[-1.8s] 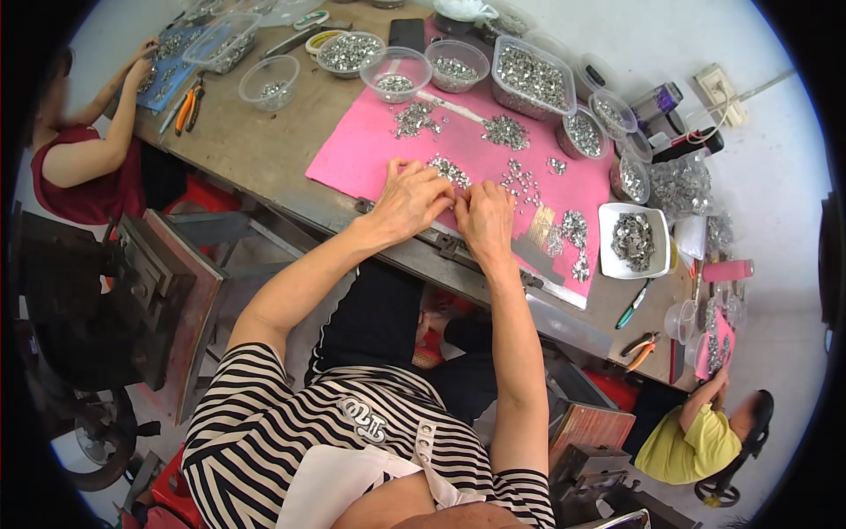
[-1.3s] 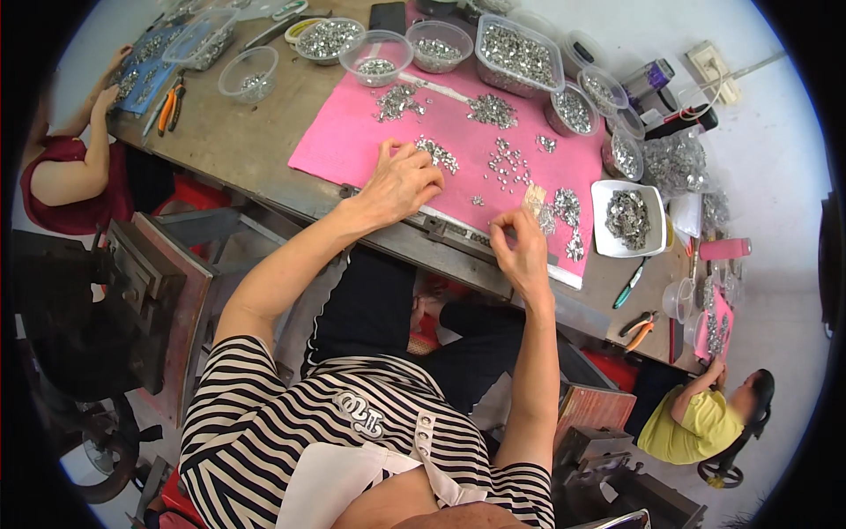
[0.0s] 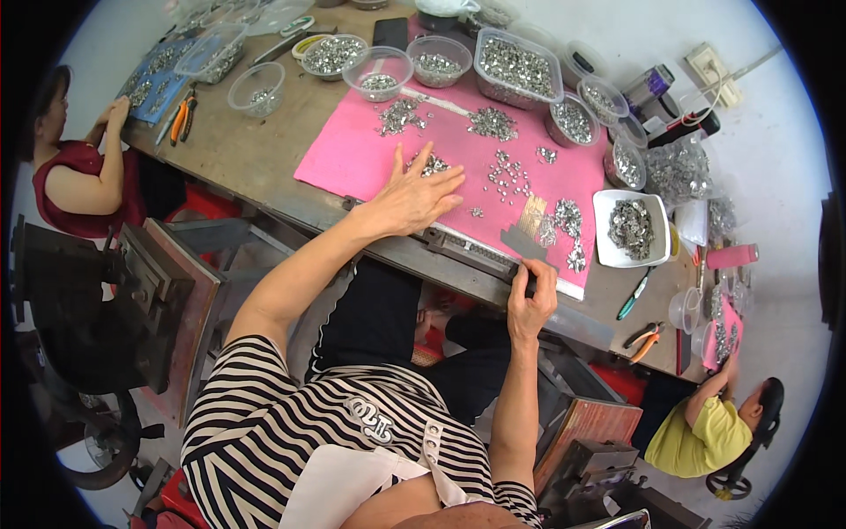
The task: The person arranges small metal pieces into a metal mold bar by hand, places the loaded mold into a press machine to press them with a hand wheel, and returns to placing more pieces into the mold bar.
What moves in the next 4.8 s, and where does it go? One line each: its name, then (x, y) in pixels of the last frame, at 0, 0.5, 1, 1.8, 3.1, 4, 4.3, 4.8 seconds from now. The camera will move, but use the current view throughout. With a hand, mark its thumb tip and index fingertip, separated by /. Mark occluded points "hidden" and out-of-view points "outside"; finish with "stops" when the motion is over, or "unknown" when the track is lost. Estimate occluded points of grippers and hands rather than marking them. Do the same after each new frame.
long metal mold bar: (443, 241) (437, 237) (437, 237) (410, 226) (427, 231) (455, 244) stops
left hand: (455, 200)/(459, 172) (431, 202)/(430, 196) (442, 193)/(440, 186) (484, 256)/(485, 247) (492, 260)/(492, 252) (466, 235)/(470, 207) (499, 210)/(496, 165) (473, 217)/(479, 208)
right hand: (525, 266)/(528, 261) (493, 228)/(492, 221) (458, 191)/(462, 186) (501, 262)/(507, 257) (530, 267)/(534, 262) (519, 234)/(522, 219) (501, 204)/(508, 176) (522, 236)/(516, 221)

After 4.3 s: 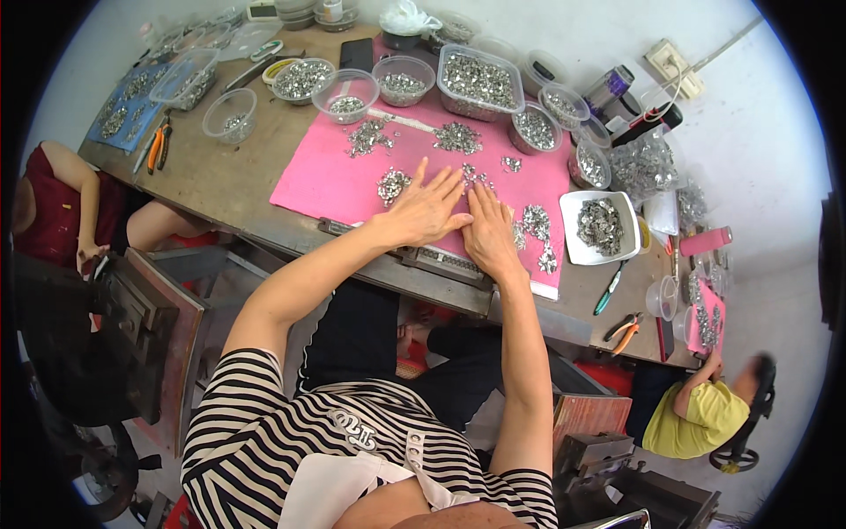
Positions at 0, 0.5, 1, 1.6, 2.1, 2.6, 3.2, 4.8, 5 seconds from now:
left hand: (467, 222)/(461, 179) (442, 231)/(447, 222) (451, 214)/(449, 208) (459, 231)/(457, 225) (465, 230)/(461, 225) (443, 262)/(442, 253) (447, 261)/(445, 255) (449, 248)/(457, 220) (436, 239)/(443, 227)
right hand: (468, 216)/(473, 188) (491, 245)/(484, 231) (476, 233)/(478, 228) (477, 232)/(481, 230) (482, 226)/(486, 225) (461, 261)/(464, 257) (486, 226)/(488, 222) (476, 242)/(479, 221) (484, 247)/(481, 233)

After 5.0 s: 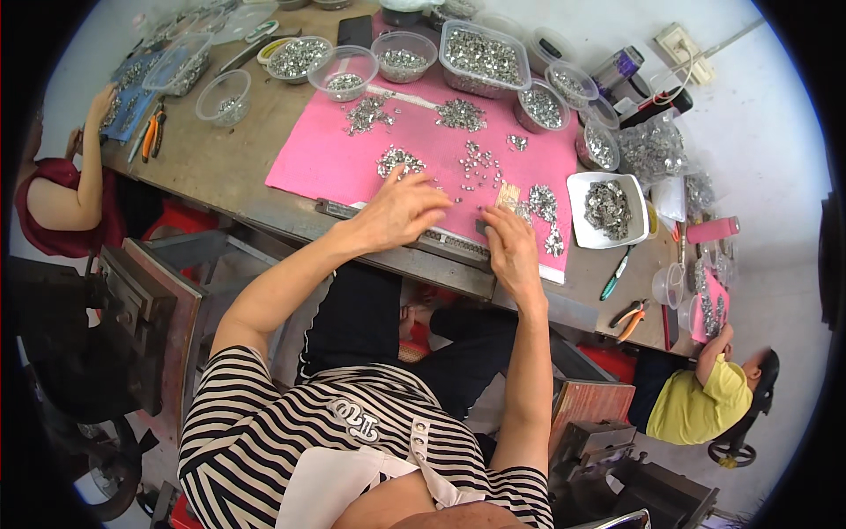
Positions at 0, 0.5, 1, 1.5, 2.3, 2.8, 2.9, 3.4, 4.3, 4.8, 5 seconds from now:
left hand: (440, 219)/(448, 206) (458, 201)/(454, 192) (457, 190)/(453, 182) (455, 186)/(452, 179) (461, 243)/(464, 234) (467, 207)/(471, 173) (459, 217)/(465, 185) (446, 185)/(449, 180) (473, 249)/(474, 241) (403, 211)/(408, 199) (345, 216)/(342, 193)
right hand: (490, 227)/(487, 213) (480, 208)/(485, 202) (482, 189)/(488, 189) (485, 221)/(490, 219) (485, 250)/(487, 242) (484, 204)/(487, 180) (482, 214)/(482, 192) (502, 198)/(501, 189) (495, 240)/(498, 240) (486, 250)/(491, 249) (483, 246)/(489, 245)

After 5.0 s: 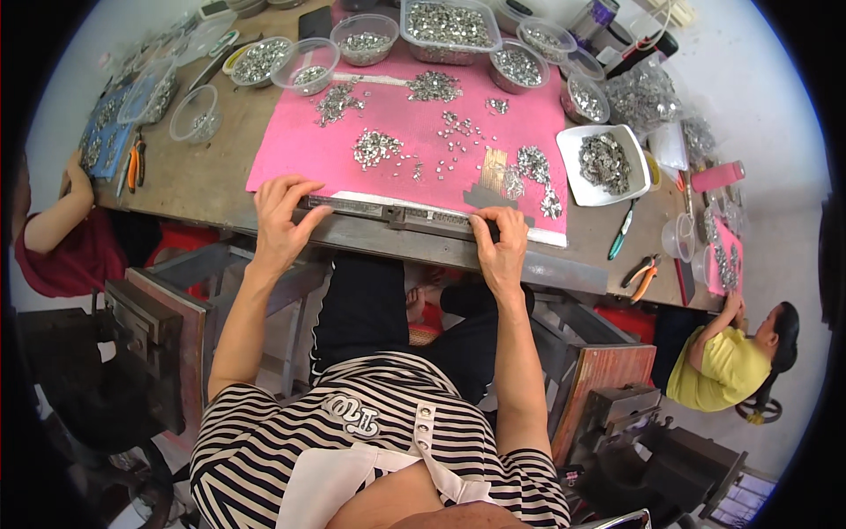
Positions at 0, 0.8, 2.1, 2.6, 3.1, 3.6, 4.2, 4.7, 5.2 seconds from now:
long metal mold bar: (397, 216) (476, 242) (454, 228) (447, 227) (448, 227) (451, 227) (456, 230) (434, 226) (434, 226)
left hand: (327, 209)/(320, 187) (448, 254)/(460, 226) (445, 245)/(455, 216) (448, 238)/(457, 208) (448, 240)/(457, 207) (449, 240)/(458, 209) (449, 242)/(457, 213) (397, 123)/(399, 119) (363, 95)/(361, 92)
right hand: (474, 218)/(480, 216) (503, 216)/(512, 208) (488, 117)/(493, 117) (495, 181)/(497, 177) (477, 232)/(481, 227) (473, 240)/(473, 231) (465, 100)/(468, 97) (459, 148)/(464, 152) (466, 197)/(473, 197)

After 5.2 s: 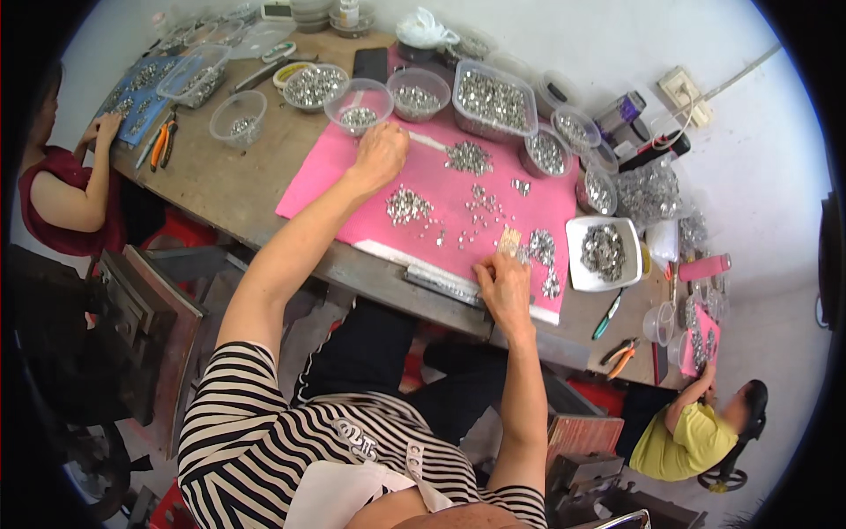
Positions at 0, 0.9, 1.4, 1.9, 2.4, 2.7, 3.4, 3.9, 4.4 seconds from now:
left hand: (402, 148)/(401, 144) (422, 243)/(426, 241) (423, 245)/(419, 238) (421, 241)/(420, 236) (441, 275)/(442, 270) (441, 283)/(441, 277) (433, 287)/(445, 269) (440, 229)/(444, 224) (438, 232)/(439, 229)
right hand: (478, 267)/(484, 267) (487, 295)/(490, 292) (480, 299)/(484, 293) (456, 253)/(452, 244) (466, 256)/(470, 252) (467, 266)/(470, 262) (456, 287)/(462, 283) stops

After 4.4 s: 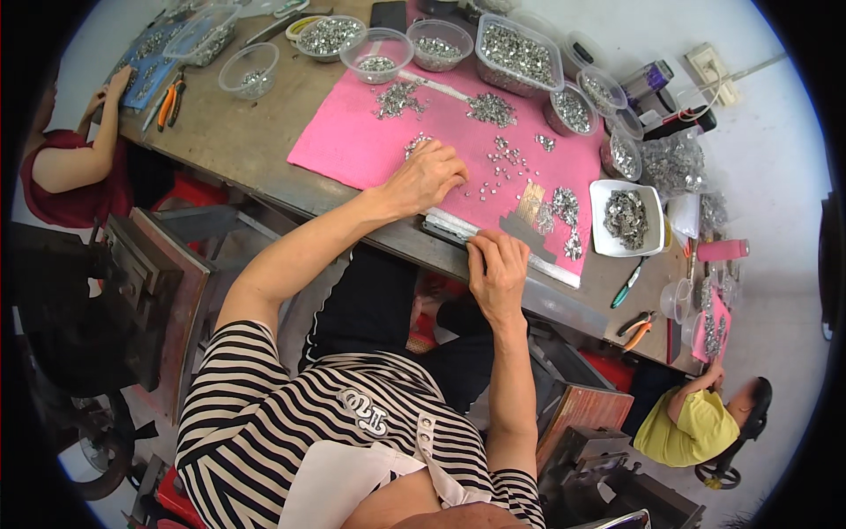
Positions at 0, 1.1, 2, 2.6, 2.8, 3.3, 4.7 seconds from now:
long metal mold bar: (455, 231) (456, 233) (482, 248) (482, 248) (482, 248) (462, 237) (498, 252)
left hand: (458, 184)/(459, 181) (452, 192)/(450, 187) (470, 232)/(472, 226) (474, 248)/(479, 240) (470, 237)/(481, 225) (461, 173)/(465, 168) (481, 245)/(480, 239)
right hand: (475, 243)/(479, 238) (480, 243)/(485, 240) (490, 206)/(496, 206) (494, 218)/(499, 214) (495, 222)/(501, 217) (488, 248)/(494, 245) (527, 208)/(531, 206)

